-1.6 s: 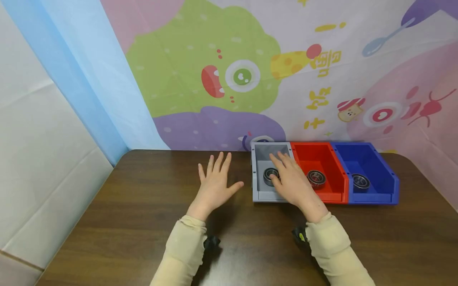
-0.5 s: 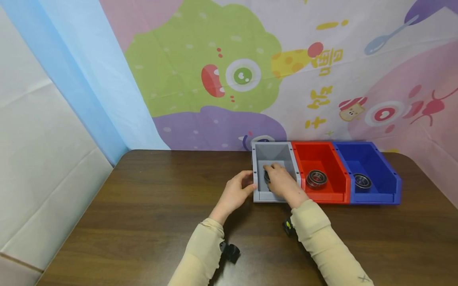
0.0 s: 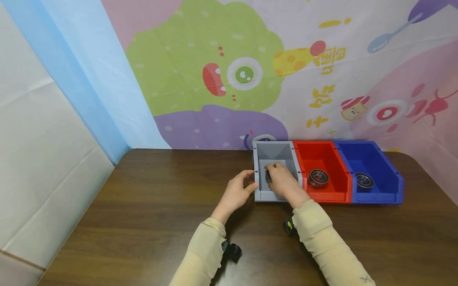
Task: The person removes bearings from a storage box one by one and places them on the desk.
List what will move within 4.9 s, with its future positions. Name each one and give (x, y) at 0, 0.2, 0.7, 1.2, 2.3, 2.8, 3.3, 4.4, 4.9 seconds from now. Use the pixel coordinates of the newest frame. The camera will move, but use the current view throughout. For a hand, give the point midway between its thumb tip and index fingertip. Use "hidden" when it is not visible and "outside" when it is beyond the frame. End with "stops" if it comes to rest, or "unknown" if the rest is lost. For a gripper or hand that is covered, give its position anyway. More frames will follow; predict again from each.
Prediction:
black and silver ball bearing: (273, 175) (273, 175) (275, 173) (278, 174) (275, 193) (269, 207) (258, 222) (254, 227) (254, 228)
right hand: (263, 173) (264, 174) (265, 171) (265, 174) (263, 192) (257, 208) (249, 223) (245, 226) (245, 228)

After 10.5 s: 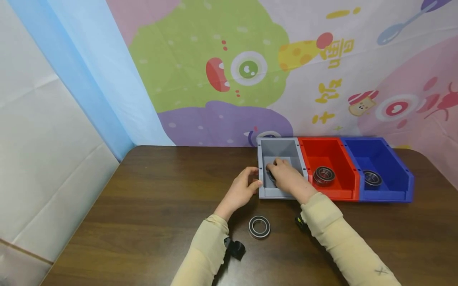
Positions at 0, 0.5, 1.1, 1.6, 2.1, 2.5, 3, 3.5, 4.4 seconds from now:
black and silver ball bearing: (276, 173) (277, 173) (278, 172) (278, 171) (278, 175) (281, 181) (285, 189) (286, 203) (285, 222)
right hand: (267, 173) (268, 171) (269, 170) (268, 169) (268, 173) (270, 179) (272, 187) (274, 200) (273, 220)

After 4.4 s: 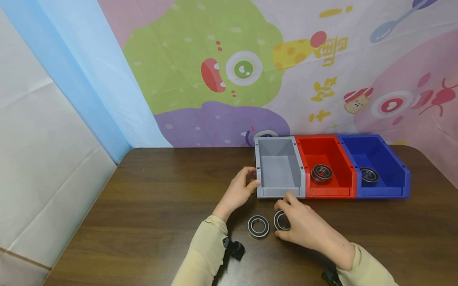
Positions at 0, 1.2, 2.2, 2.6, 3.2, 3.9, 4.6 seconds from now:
right hand: (271, 219) (270, 223) (269, 224) (269, 224) (270, 223) (273, 220) (313, 180)

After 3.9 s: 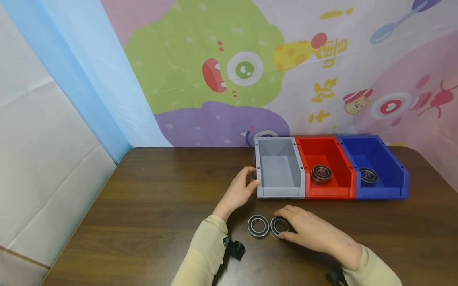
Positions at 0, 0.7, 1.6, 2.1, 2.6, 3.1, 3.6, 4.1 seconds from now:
right hand: (273, 220) (313, 180) (311, 170) (308, 170) (306, 171) stops

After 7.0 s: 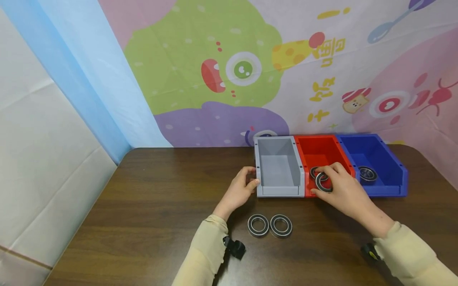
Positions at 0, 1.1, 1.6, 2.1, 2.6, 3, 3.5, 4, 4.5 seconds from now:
black and silver ball bearing: (325, 182) (315, 216) (313, 223) stops
right hand: (307, 180) (298, 216) (297, 223) stops

